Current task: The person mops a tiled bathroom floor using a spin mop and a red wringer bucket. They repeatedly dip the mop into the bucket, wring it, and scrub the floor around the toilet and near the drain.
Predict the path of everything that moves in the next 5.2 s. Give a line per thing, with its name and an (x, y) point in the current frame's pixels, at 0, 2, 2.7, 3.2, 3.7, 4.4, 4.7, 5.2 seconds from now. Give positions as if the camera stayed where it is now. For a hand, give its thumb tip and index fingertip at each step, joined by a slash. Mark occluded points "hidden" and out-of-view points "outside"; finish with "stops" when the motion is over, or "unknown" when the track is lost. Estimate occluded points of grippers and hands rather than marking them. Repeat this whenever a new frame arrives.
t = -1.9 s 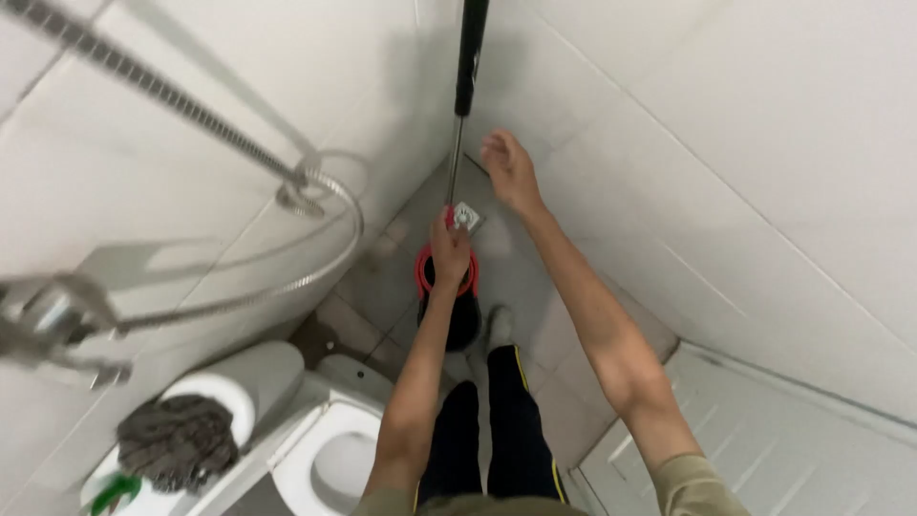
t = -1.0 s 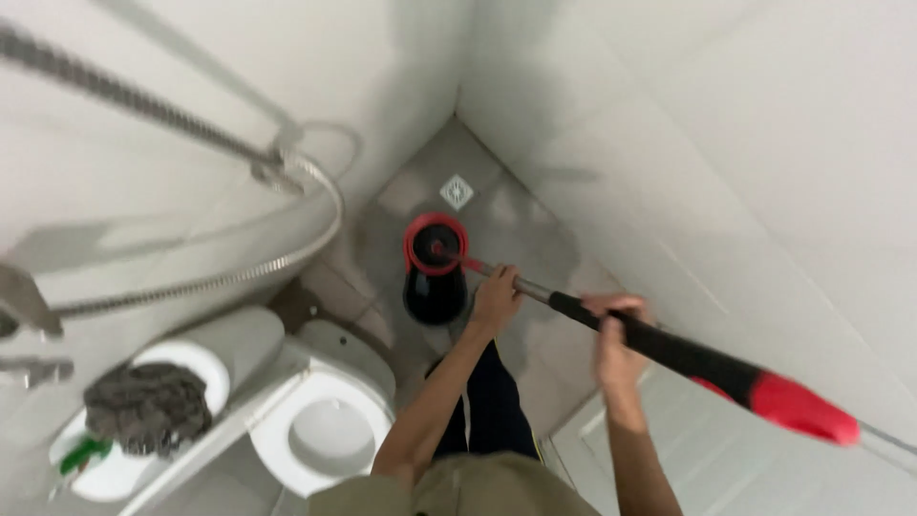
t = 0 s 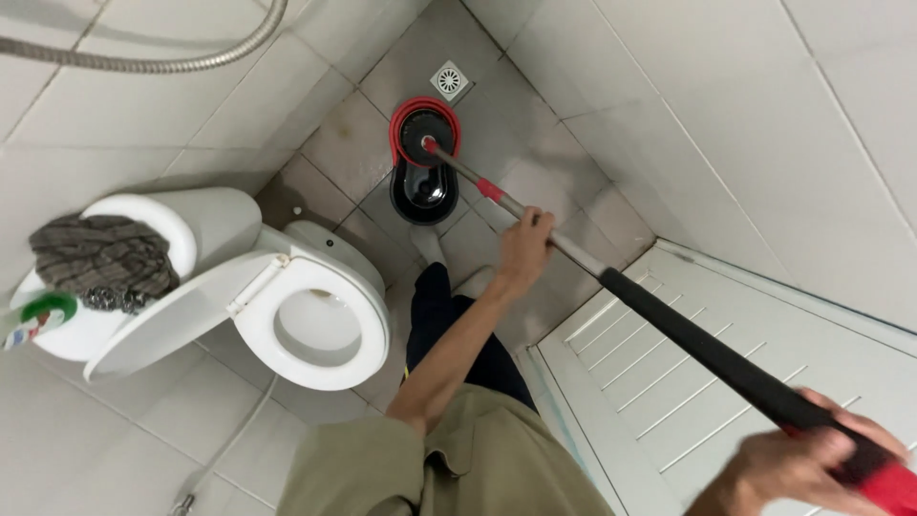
spin mop with red and black handle: (566, 247) (599, 270) (517, 176) (508, 166) (497, 152) (500, 160) (514, 179) (496, 148)
left hand: (549, 243)/(548, 229) (562, 240)/(562, 238) (530, 200)/(522, 191) (517, 205)/(499, 179) (504, 186)/(485, 162) (511, 200)/(493, 173) (522, 221)/(505, 193) (503, 185)/(489, 167)
right hand: (849, 429)/(853, 435) (858, 502)/outside (556, 311)/(566, 285) (542, 280)/(546, 261) (517, 258)/(523, 243) (524, 275)/(526, 263) (548, 291)/(549, 275) (523, 251)/(527, 239)

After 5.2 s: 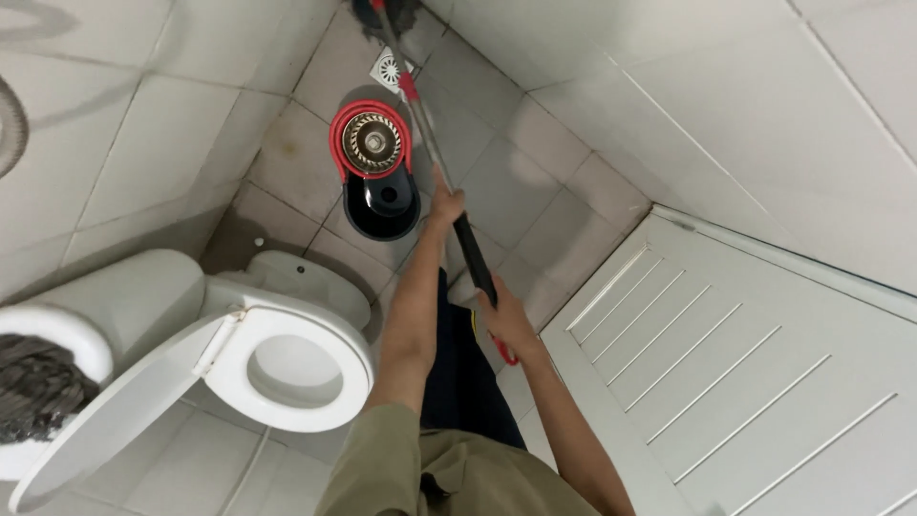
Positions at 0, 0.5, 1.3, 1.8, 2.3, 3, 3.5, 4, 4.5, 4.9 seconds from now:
spin mop with red and black handle: (437, 159) (452, 198) (452, 191) (450, 195) (430, 151) (458, 193) (485, 222) (475, 190) (482, 247) (460, 202)
left hand: (461, 191)/(444, 171) (474, 228)/(450, 201) (484, 232)/(455, 200) (475, 228)/(450, 202) (459, 184)/(435, 156) (480, 234)/(457, 199) (508, 258)/(485, 226) (498, 222)/(475, 196) (503, 276)/(479, 248) (486, 234)/(459, 214)
right hand: (475, 292)/(483, 269) (492, 333)/(494, 308) (497, 334)/(504, 311) (495, 349)/(499, 315) (467, 283)/(476, 260) (489, 336)/(498, 314) (530, 366)/(536, 342) (516, 333)/(522, 308) (528, 399)/(536, 372) (502, 338)/(509, 312)

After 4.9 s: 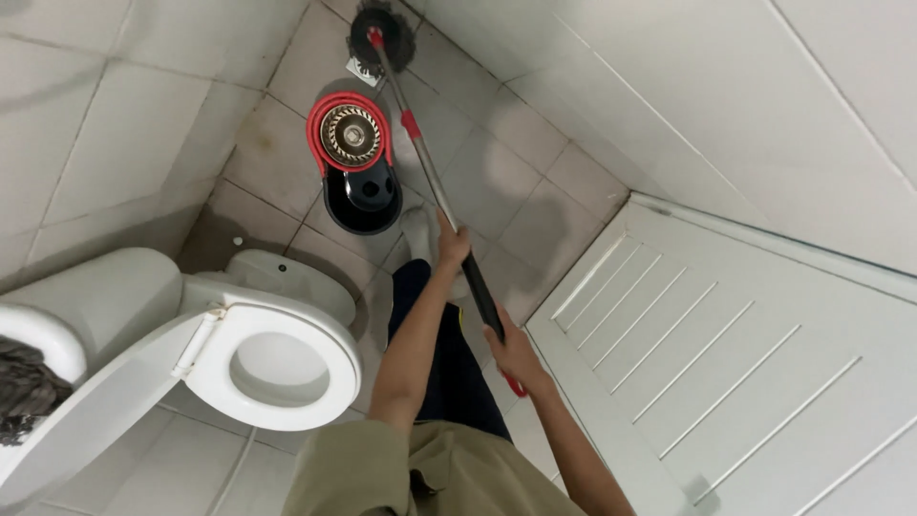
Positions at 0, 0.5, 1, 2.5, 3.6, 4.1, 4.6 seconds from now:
spin mop with red and black handle: (437, 191) (440, 206) (439, 199) (430, 198) (429, 187) (419, 170) (421, 170)
left hand: (465, 224)/(437, 204) (467, 241)/(443, 223) (461, 230)/(437, 214) (457, 233)/(432, 214) (454, 222)/(428, 202) (448, 208)/(422, 191) (448, 209)/(422, 190)
right hand: (483, 324)/(490, 298) (491, 345)/(496, 316) (487, 330)/(496, 303) (475, 335)/(483, 313) (485, 335)/(489, 304) (470, 311)/(472, 285) (474, 314)/(478, 291)

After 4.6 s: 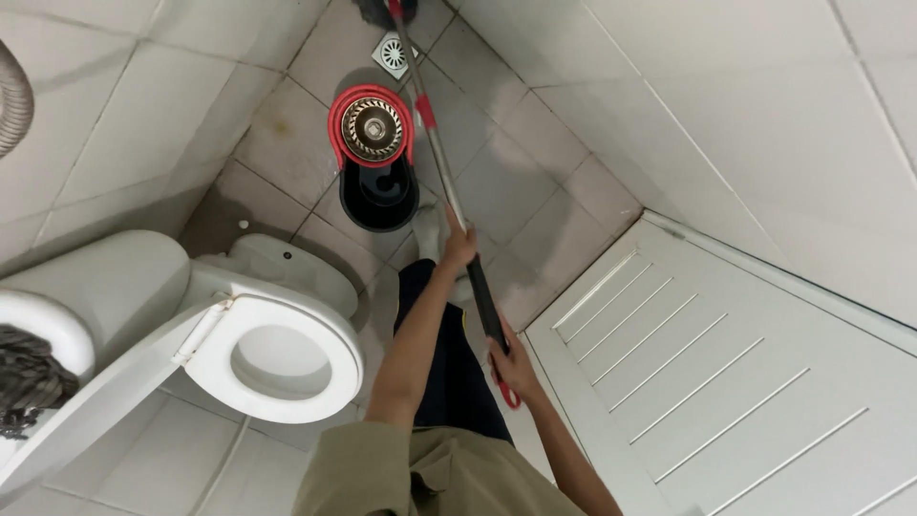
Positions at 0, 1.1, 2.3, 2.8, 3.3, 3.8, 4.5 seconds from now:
spin mop with red and black handle: (449, 186) (447, 182) (445, 183) (458, 182) (497, 252) (481, 206) (450, 177)
left hand: (471, 227)/(446, 204) (478, 225)/(451, 204) (468, 220)/(442, 197) (487, 224)/(457, 202) (518, 286)/(491, 263) (502, 236)/(472, 216) (470, 214)/(446, 192)
right hand: (491, 338)/(495, 313) (490, 332)/(494, 306) (486, 328)/(491, 307) (500, 335)/(504, 310) (536, 398)/(541, 370) (515, 350)/(518, 325) (485, 325)/(491, 290)

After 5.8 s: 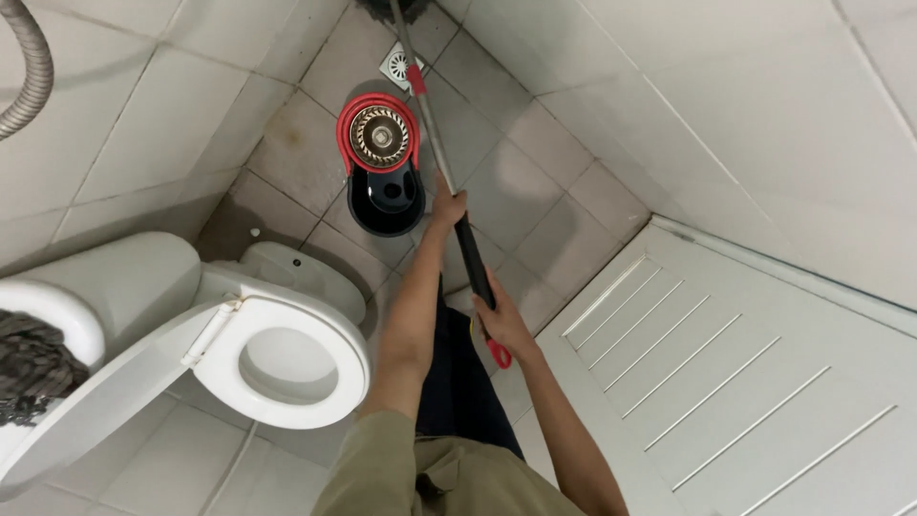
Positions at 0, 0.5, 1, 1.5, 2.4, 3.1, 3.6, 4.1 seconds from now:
spin mop with red and black handle: (438, 153) (471, 238) (436, 160) (470, 232) (459, 213) (438, 133) (455, 191) (445, 167)
left hand: (462, 187)/(437, 168) (500, 281)/(471, 254) (460, 189)/(437, 175) (501, 270)/(468, 242) (480, 240)/(459, 224) (458, 173)/(436, 164) (475, 223)/(450, 209) (468, 202)/(441, 186)
right hand: (476, 294)/(482, 267) (515, 388)/(522, 357) (468, 299)/(480, 270) (514, 391)/(524, 354) (504, 374)/(512, 333) (480, 292)/(488, 269) (499, 341)/(505, 316) (489, 322)/(495, 299)

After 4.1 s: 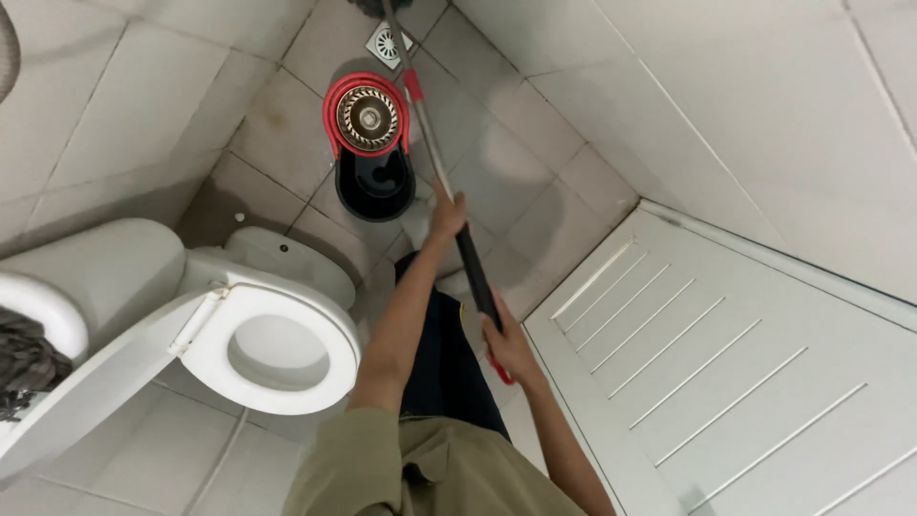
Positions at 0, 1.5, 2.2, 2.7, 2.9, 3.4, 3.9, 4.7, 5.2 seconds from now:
spin mop with red and black handle: (437, 161) (481, 238) (489, 221) (482, 229) (490, 250) (494, 249) (482, 222) (502, 237) (511, 262)
left hand: (460, 195)/(433, 179) (500, 275)/(483, 253) (518, 268)/(492, 245) (508, 272)/(484, 258) (510, 291)/(499, 282) (513, 290)/(495, 277) (500, 258)/(477, 245) (514, 270)/(491, 249) (531, 305)/(503, 275)
right hand: (482, 318)/(488, 294) (521, 383)/(528, 353) (533, 375)/(540, 344) (519, 376)/(525, 356) (529, 400)/(533, 373) (533, 402)/(535, 375) (507, 363)/(513, 343) (538, 377)/(540, 355) (553, 412)/(557, 389)

